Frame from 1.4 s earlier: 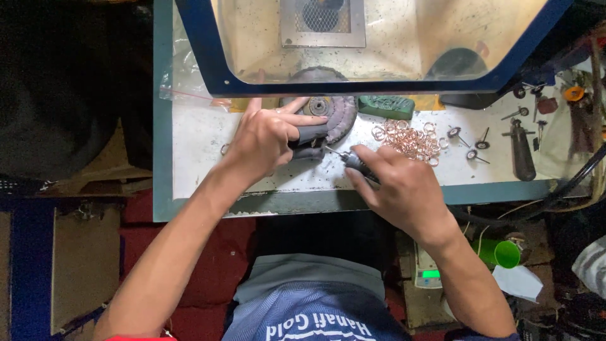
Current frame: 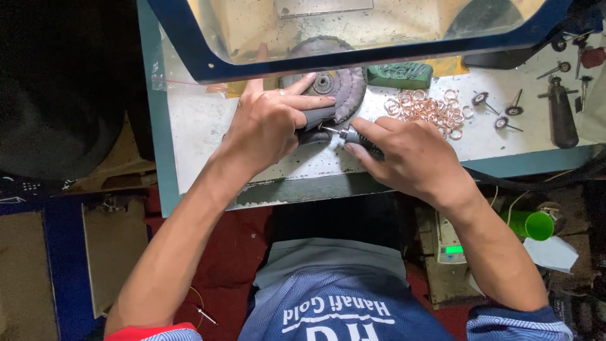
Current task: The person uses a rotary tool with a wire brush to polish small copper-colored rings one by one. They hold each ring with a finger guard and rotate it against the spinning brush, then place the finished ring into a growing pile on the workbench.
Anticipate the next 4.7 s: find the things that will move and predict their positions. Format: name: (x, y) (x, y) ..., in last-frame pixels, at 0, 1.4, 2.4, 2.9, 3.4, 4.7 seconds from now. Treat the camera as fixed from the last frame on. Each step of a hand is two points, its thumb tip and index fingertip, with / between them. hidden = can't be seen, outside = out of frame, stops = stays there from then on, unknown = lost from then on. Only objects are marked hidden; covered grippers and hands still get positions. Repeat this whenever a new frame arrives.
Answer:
left hand: (277, 124)/(285, 154) (282, 119)/(289, 148) (286, 122)/(293, 144) (279, 120)/(289, 146) (280, 123)/(287, 144) (282, 122)/(282, 150)

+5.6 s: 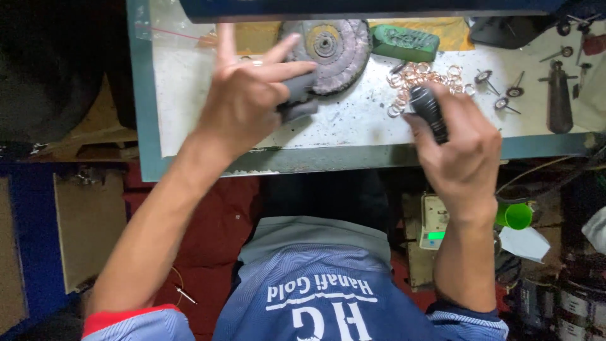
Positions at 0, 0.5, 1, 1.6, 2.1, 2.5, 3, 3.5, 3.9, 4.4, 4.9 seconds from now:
rotary tool with wire brush: (426, 104) (411, 101) (383, 91) (334, 73) (443, 79) (446, 73) (428, 85) (370, 118) (363, 116) (357, 111) (356, 112)
left hand: (317, 97)/(293, 110) (266, 123)/(213, 137) (274, 127)/(276, 92) (292, 100)/(304, 103) (274, 90)/(288, 119) (268, 87)/(278, 117) (267, 83)/(277, 120) (280, 86)/(280, 115) (277, 84)/(277, 114) (280, 84)/(280, 110) (282, 83)/(278, 109)
right hand: (405, 109)/(422, 89) (393, 110)/(409, 78) (358, 96)/(381, 76) (318, 84)/(334, 50) (430, 76)/(452, 59) (435, 71)/(450, 55) (415, 83)/(429, 60) (359, 125)/(365, 100) (354, 124)/(361, 102) (346, 119)/(353, 92) (346, 120)/(356, 94)

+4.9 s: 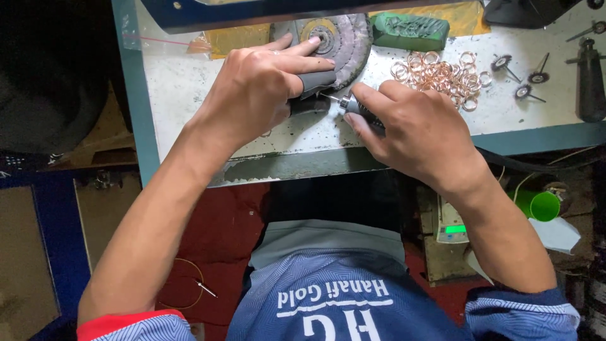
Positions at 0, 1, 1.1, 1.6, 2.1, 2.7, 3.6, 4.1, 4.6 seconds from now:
rotary tool with wire brush: (360, 108) (361, 106) (362, 106) (362, 108) (361, 108) (362, 107) (385, 118) (389, 142) (393, 150)
left hand: (278, 82)/(274, 110) (277, 83)/(280, 110) (278, 82)/(282, 110) (276, 83)/(282, 111) (278, 80)/(278, 111) (276, 83)/(277, 110) (271, 81)/(276, 111) (293, 112)/(282, 84) (251, 148)/(225, 100)
right hand: (349, 118)/(359, 89) (351, 115)/(358, 87) (351, 115)/(359, 87) (352, 119)/(357, 87) (352, 116)/(359, 88) (351, 114)/(359, 86) (372, 126)/(379, 97) (382, 155)/(386, 108) (386, 160)/(409, 121)

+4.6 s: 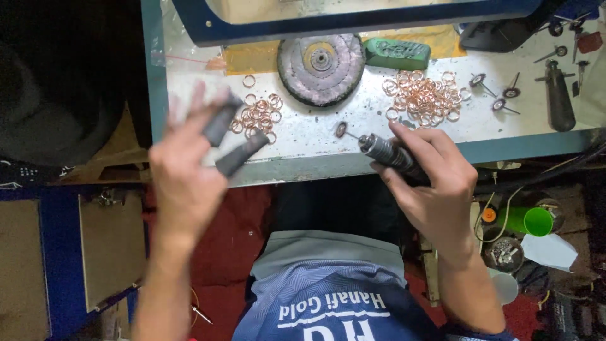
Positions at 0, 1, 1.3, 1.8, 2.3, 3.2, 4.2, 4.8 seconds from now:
rotary tool with wire brush: (383, 152) (362, 177) (358, 185) (362, 187) (370, 186) (362, 185) (366, 177) (450, 142)
left hand: (262, 143)/(240, 105) (385, 183)/(391, 186) (376, 193)/(378, 195) (385, 190)/(396, 193) (392, 191)/(401, 192) (382, 190)/(386, 187) (374, 193)/(373, 187) (347, 193)/(350, 169)
right hand: (379, 161)/(396, 125) (485, 17)/outside outside (476, 5)/outside (462, 73)/(583, 41) outside (372, 182)/(392, 142) (420, 142)/(446, 130)

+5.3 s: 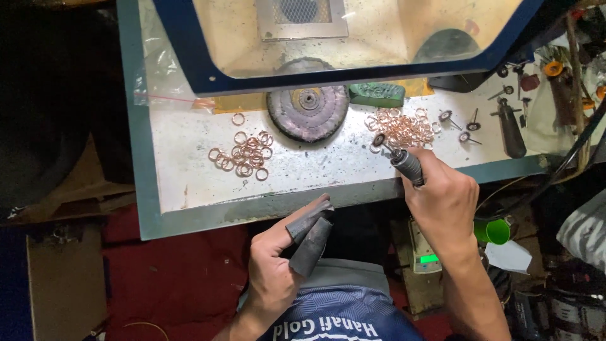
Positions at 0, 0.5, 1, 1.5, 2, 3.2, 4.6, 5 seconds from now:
rotary tool with wire brush: (407, 165) (330, 126) (339, 130) (332, 109) (418, 131) (367, 155) (345, 152) (346, 152)
small copper ring: hidden hidden (314, 149) (311, 143) (309, 137) (307, 137) stops
left hand: (324, 229)/(325, 201) (280, 175)/(288, 163) (309, 164)/(298, 156) (297, 147)/(300, 139) (285, 145)/(295, 136) (287, 139)/(296, 139) (279, 138)/(292, 140) (271, 137)/(290, 140)
right hand: (402, 164)/(411, 153) (323, 141)/(323, 125) (316, 154)/(329, 149) (315, 135)/(323, 129) (415, 126)/(417, 119) (356, 166)/(360, 144) (341, 156)/(339, 142) (340, 154)/(339, 139)

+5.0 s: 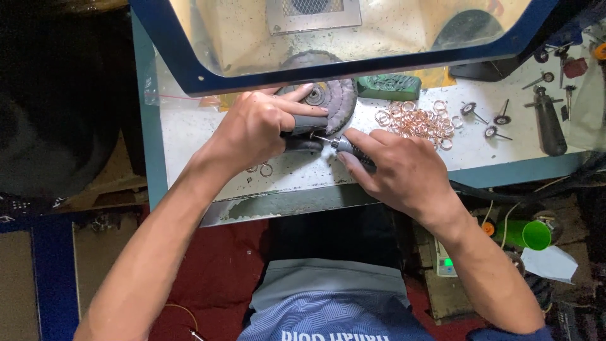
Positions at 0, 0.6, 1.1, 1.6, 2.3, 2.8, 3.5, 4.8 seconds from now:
left hand: (278, 133)/(297, 137) (297, 139)/(301, 136) (298, 141)/(301, 134) (292, 136)/(301, 135) (290, 136)/(301, 136) (293, 136)/(302, 135) (294, 136)/(300, 137) (301, 140)/(304, 135)

